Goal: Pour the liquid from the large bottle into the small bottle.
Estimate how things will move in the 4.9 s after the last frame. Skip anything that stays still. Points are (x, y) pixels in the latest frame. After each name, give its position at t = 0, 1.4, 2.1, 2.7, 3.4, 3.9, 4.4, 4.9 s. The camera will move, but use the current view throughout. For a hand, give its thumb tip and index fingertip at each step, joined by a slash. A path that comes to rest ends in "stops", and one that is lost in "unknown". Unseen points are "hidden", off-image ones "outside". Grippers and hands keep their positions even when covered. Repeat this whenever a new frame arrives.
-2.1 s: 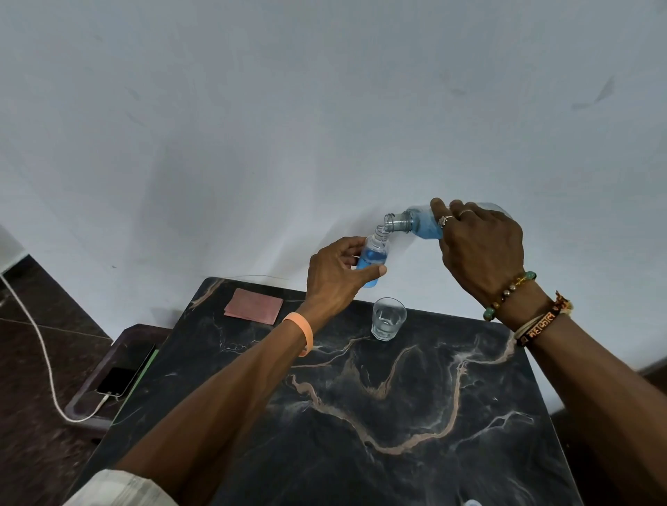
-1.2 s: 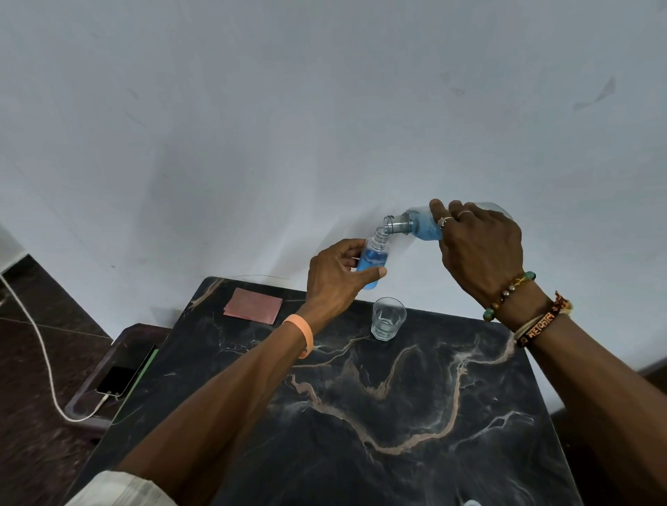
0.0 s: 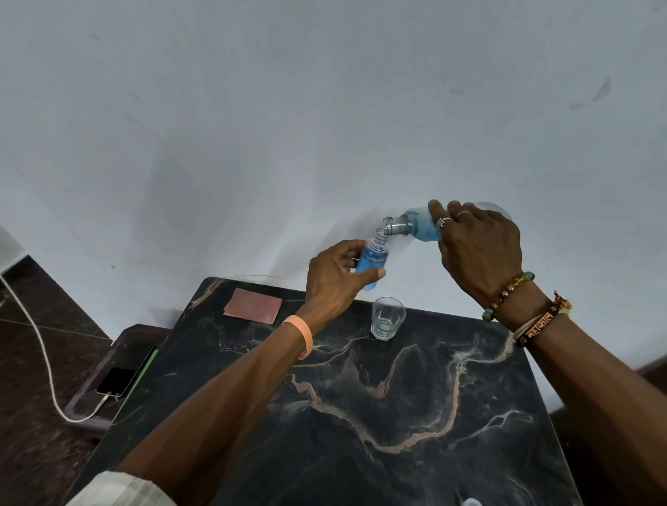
large clear mouthwash bottle: (445, 223) (445, 224) (444, 225) (439, 235) (422, 258) (390, 306) (366, 348) (361, 365)
small clear bottle: (372, 259) (372, 261) (371, 262) (370, 263) (365, 269) (358, 300) (337, 354) (325, 377)
left hand: (383, 265)/(365, 243) (383, 269)/(364, 245) (382, 270)/(365, 247) (382, 271)/(363, 248) (376, 277)/(357, 254) (368, 313)/(352, 289) (343, 370)/(334, 341) (334, 393)/(324, 368)
right hand: (450, 236)/(444, 204) (451, 235)/(443, 207) (450, 235)/(442, 206) (447, 245)/(442, 216) (418, 267)/(425, 238) (382, 309)/(396, 299) (359, 353)/(373, 344) (352, 375)/(365, 360)

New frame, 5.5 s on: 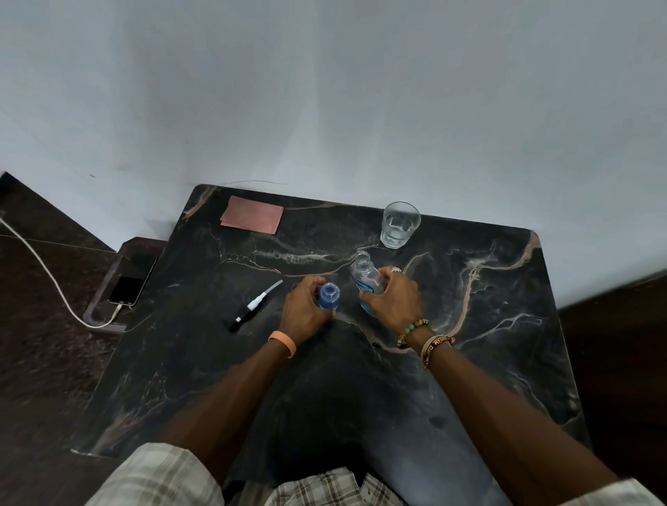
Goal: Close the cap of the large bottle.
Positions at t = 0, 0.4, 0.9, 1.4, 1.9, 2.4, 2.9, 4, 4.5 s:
large clear mouthwash bottle: (369, 283) (375, 276) (427, 264) (465, 308) stops
translucent white bottle cap: (478, 403) (478, 403) (478, 403) (478, 403) (478, 403) (481, 401) (514, 361) (496, 297) (492, 298)
left hand: (337, 313)/(325, 284) (304, 282)/(309, 253) (392, 260)/(408, 241) (438, 315)/(460, 286) (420, 326)/(437, 294) (429, 366)/(439, 355) (472, 359)/(495, 347) (459, 303)/(478, 284) (453, 306)/(471, 287)
right hand: (360, 292)/(371, 279) (365, 288)/(379, 270) (418, 271)/(429, 256) (453, 313)/(467, 301) (449, 328)/(479, 300) (467, 410)/(469, 398) (498, 362)/(500, 345) (482, 302)/(485, 273) (474, 303)/(482, 276)

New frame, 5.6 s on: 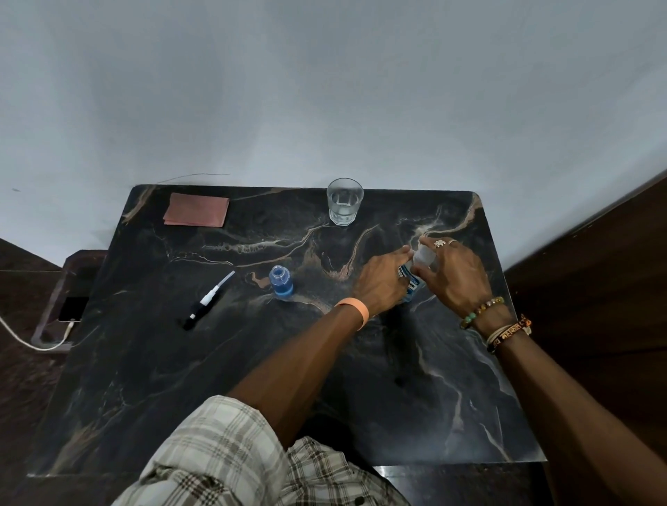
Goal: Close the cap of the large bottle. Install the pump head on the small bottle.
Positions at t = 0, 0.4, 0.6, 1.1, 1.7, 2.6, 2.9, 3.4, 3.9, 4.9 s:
left hand: (406, 279)/(414, 253) (408, 281)/(415, 253) (408, 279)/(414, 253) (411, 282)/(416, 258) (411, 283)/(417, 258) (412, 285)/(416, 261) (414, 289)/(418, 258) (414, 287)/(421, 258) (400, 271)/(401, 240) (264, 254)/(264, 236)
right hand: (414, 262)/(422, 238) (419, 260)/(419, 239) (420, 263)/(422, 238) (417, 263)/(419, 237) (420, 262)/(418, 241) (419, 262)/(415, 251) (418, 262)/(415, 246) (414, 270)/(412, 253) (407, 260)/(421, 222) (298, 251)/(295, 215)

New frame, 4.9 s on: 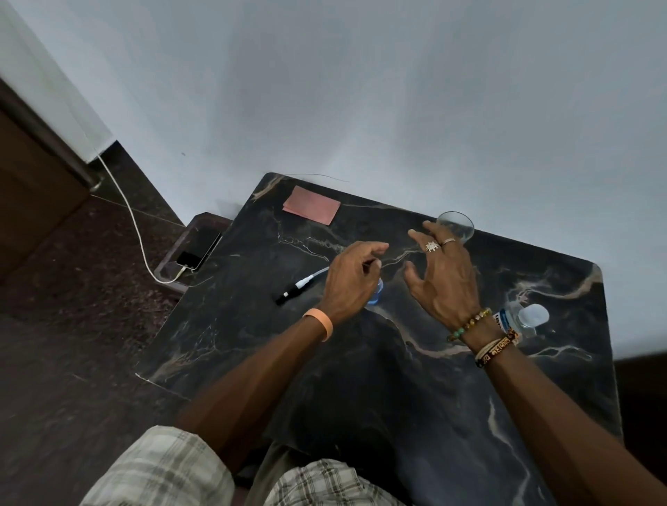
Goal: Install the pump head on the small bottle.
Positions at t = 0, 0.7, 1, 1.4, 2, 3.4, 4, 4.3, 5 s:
black pump head with white tube: (301, 284) (301, 284) (301, 284) (297, 281) (288, 285) (388, 229) (384, 239) (383, 253) (375, 264)
left hand: (376, 259)/(380, 244) (343, 262)/(347, 248) (316, 270)/(317, 253) (301, 300)/(293, 280) (285, 294)/(279, 288) (401, 231)/(387, 222) (399, 240)/(385, 227) (397, 256)/(385, 242) (385, 271)/(378, 257)
right hand: (407, 266)/(415, 233) (404, 271)/(411, 245) (370, 259)/(371, 237) (312, 288)/(301, 271) (290, 298)/(281, 290) (395, 232)/(391, 222) (390, 247)/(388, 234) (391, 257)/(387, 248) (382, 272)/(380, 268)

